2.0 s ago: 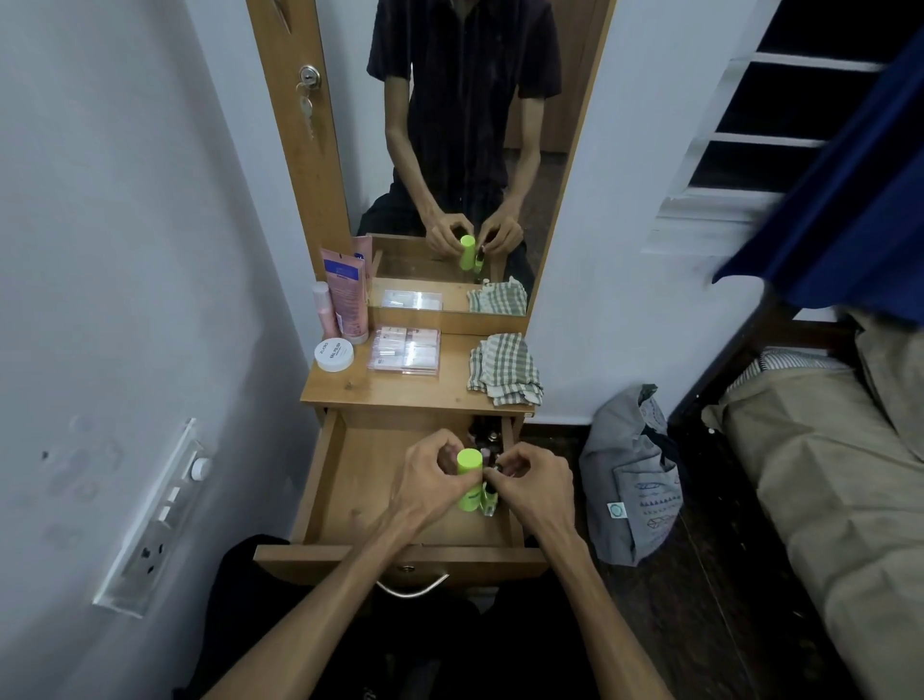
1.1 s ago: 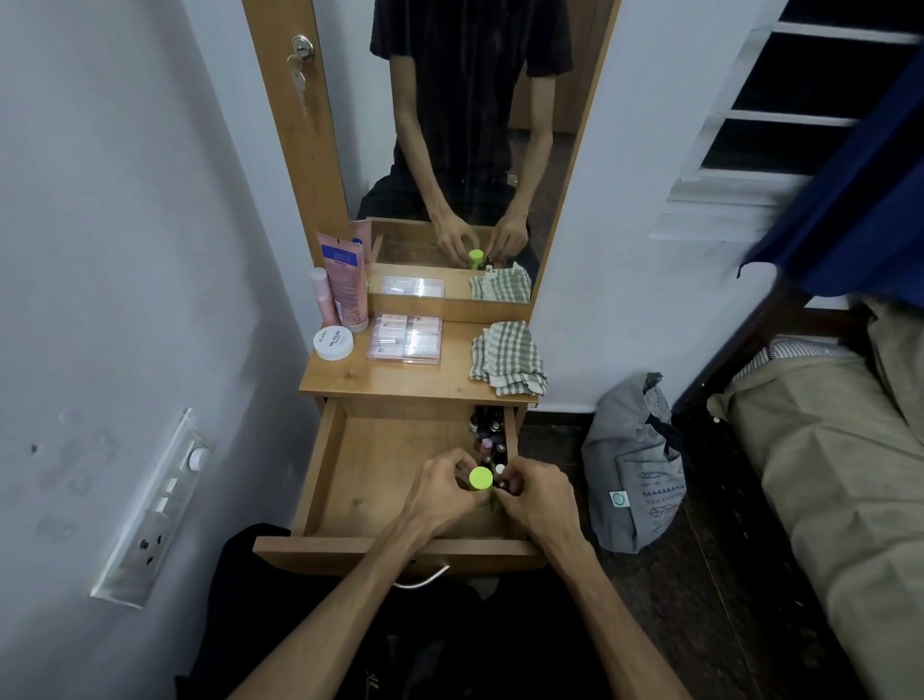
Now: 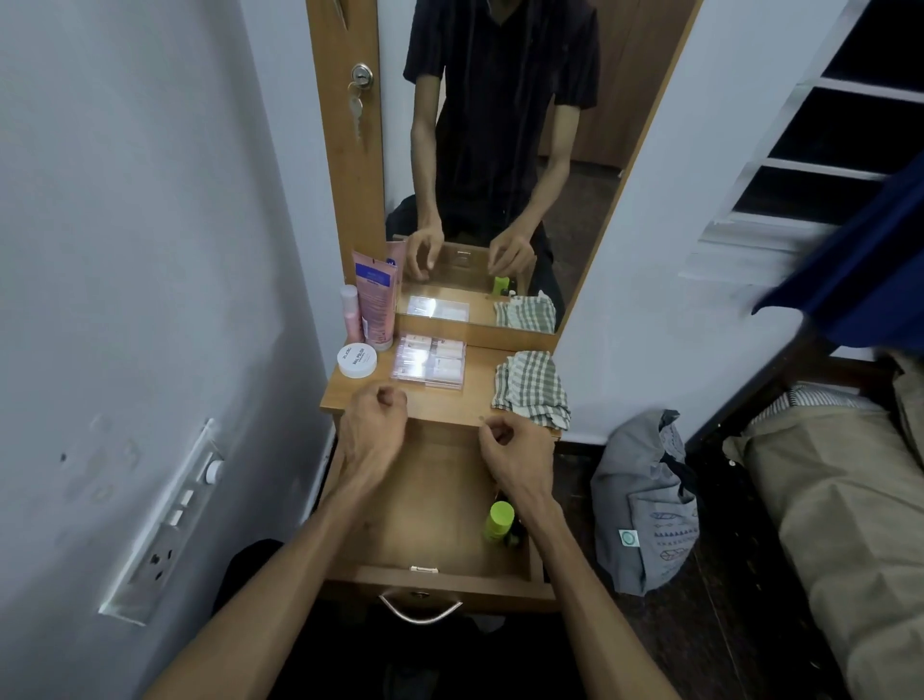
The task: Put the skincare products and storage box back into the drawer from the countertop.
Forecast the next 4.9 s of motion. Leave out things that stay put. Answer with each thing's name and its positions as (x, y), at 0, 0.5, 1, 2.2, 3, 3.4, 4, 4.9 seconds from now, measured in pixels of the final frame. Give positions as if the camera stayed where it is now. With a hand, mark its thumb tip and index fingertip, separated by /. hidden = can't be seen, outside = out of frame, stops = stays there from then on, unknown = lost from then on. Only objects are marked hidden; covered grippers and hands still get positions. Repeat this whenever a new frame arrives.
clear plastic storage box: (429, 361) (428, 358) (429, 358) (418, 456) (440, 469) (451, 464) (451, 465) (435, 473)
left hand: (398, 390)/(397, 394) (407, 365)/(398, 369) (408, 368)/(401, 368) (373, 471)/(382, 446) (394, 484)/(405, 467) (420, 482)/(421, 471) (424, 479)/(426, 471) (356, 316)/(347, 321)
right hand: (485, 427)/(482, 430) (457, 372)/(472, 374) (455, 373)/(458, 384) (450, 482)/(458, 474) (432, 491)/(443, 493) (429, 491)/(449, 489) (427, 489)/(439, 474) (390, 335)/(402, 325)

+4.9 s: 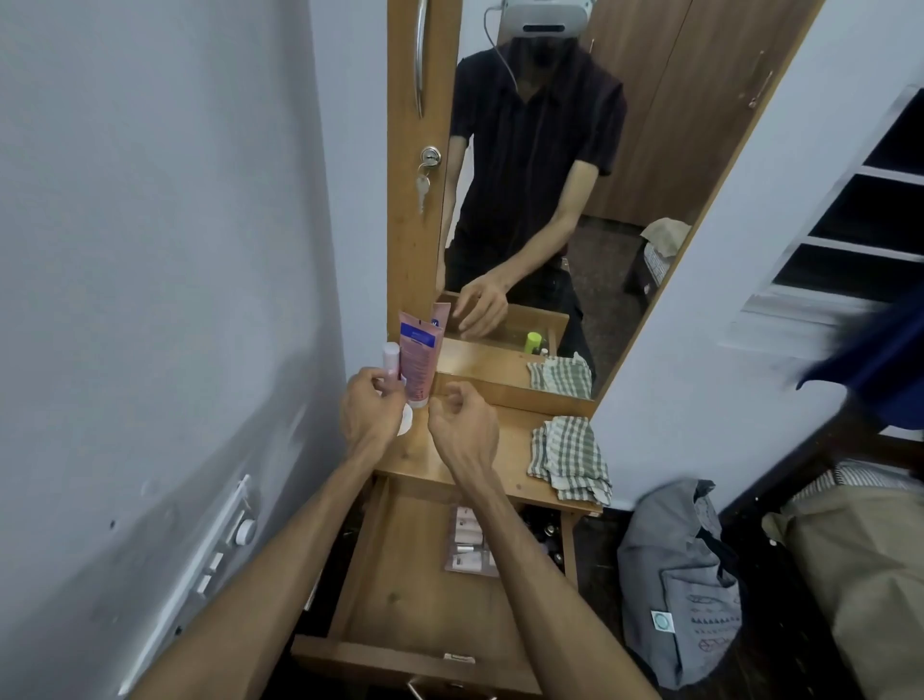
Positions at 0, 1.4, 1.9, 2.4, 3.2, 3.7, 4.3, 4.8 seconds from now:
pink Vaseline lotion tube: (419, 358) (456, 412) (443, 518) (436, 531) (426, 570) (419, 571) (431, 573) (431, 573)
small pink bottle: (391, 364) (424, 410) (410, 506) (400, 520) (401, 517) (401, 513) (403, 521) (400, 538)
left hand: (399, 376)/(389, 379) (430, 394)/(420, 388) (417, 493)/(409, 484) (410, 523)/(404, 517) (406, 567)/(417, 519) (409, 558)/(410, 491) (394, 550)/(399, 535) (403, 432)/(377, 402)
right hand: (434, 398)/(445, 388) (482, 367)/(475, 369) (466, 483)/(458, 483) (455, 540)/(448, 534) (437, 609)/(435, 588) (441, 611)/(428, 594) (444, 583)/(432, 574) (435, 490)/(429, 488)

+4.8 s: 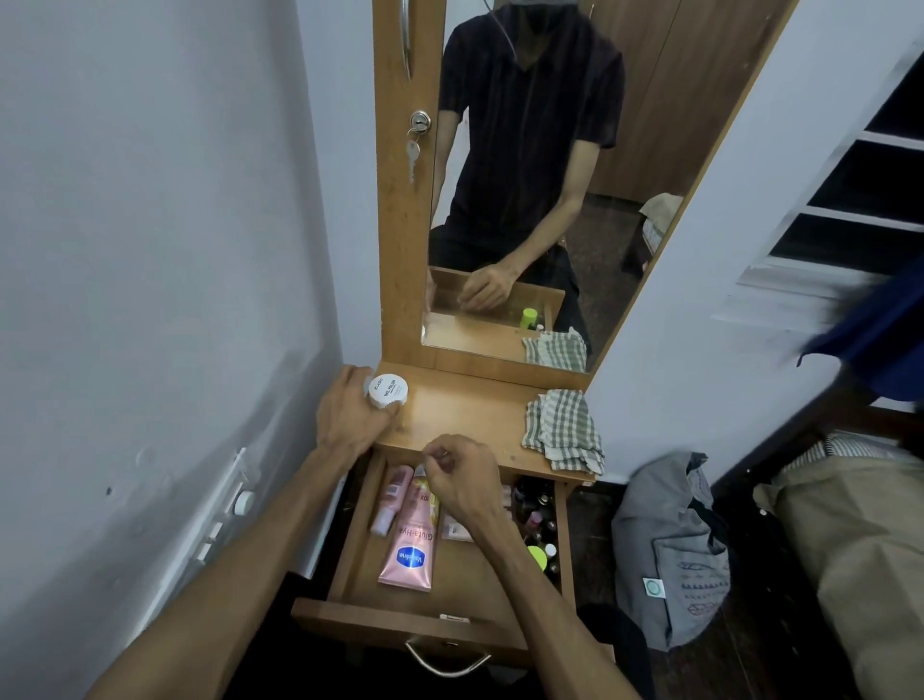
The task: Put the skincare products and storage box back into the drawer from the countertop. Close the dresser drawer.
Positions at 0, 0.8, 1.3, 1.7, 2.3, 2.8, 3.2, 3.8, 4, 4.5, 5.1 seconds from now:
round white cream jar: (387, 391) (428, 432) (472, 545) (485, 572) (491, 572) (489, 583) stops
wooden dresser drawer: (452, 577) (452, 577) (452, 577) (452, 577) (452, 577) (452, 577) (452, 577) (453, 581) (454, 579) (455, 561) (458, 534)
left hand: (399, 406)/(372, 376) (442, 452)/(426, 414) (477, 562)/(475, 522) (482, 578)/(485, 544) (493, 581)/(494, 541) (427, 560)/(433, 539) (351, 583)/(359, 572) (324, 610)/(297, 593) (325, 607)/(299, 593) (331, 582)/(303, 575) (347, 534)/(322, 531)
right hand: (430, 460)/(424, 459) (457, 480)/(449, 479) (501, 536)/(500, 534) (513, 575)/(511, 571) (507, 582)/(509, 571) (515, 583)/(512, 577) (563, 605)/(560, 608) (595, 660)/(614, 654) (596, 658)/(612, 654) (594, 634)/(605, 632) (585, 577)/(597, 583)

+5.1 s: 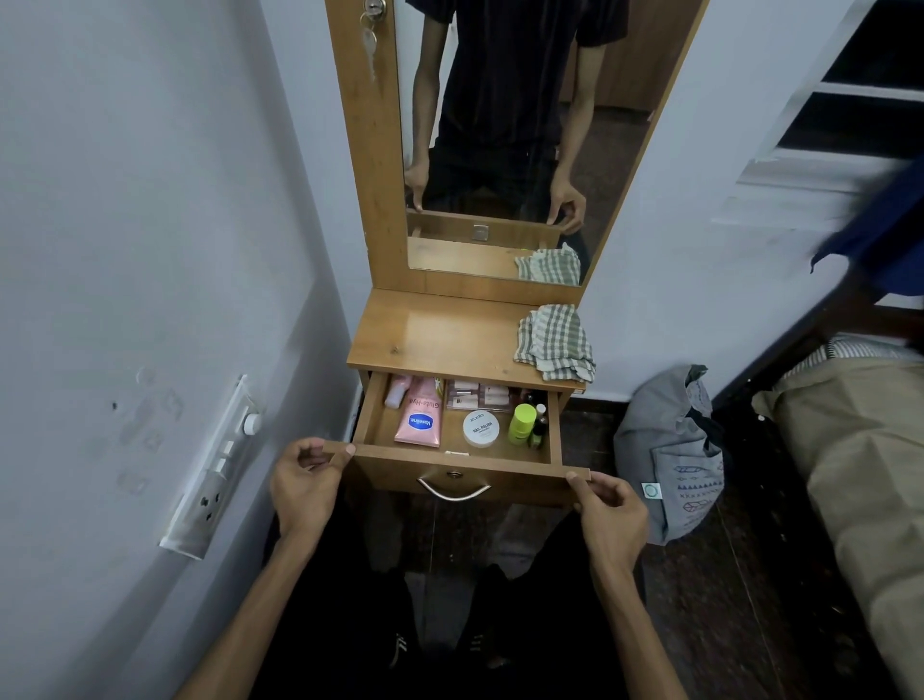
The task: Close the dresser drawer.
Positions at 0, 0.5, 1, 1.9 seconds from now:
wooden dresser drawer: (456, 445) (461, 429) (462, 409) (463, 393)
left hand: (350, 446)/(327, 445) (360, 410)/(339, 415) (367, 383)/(360, 384) (383, 364)/(382, 359)
right hand: (573, 470)/(584, 476) (568, 432)/(576, 450) (563, 410)/(565, 417) (563, 393)/(559, 392)

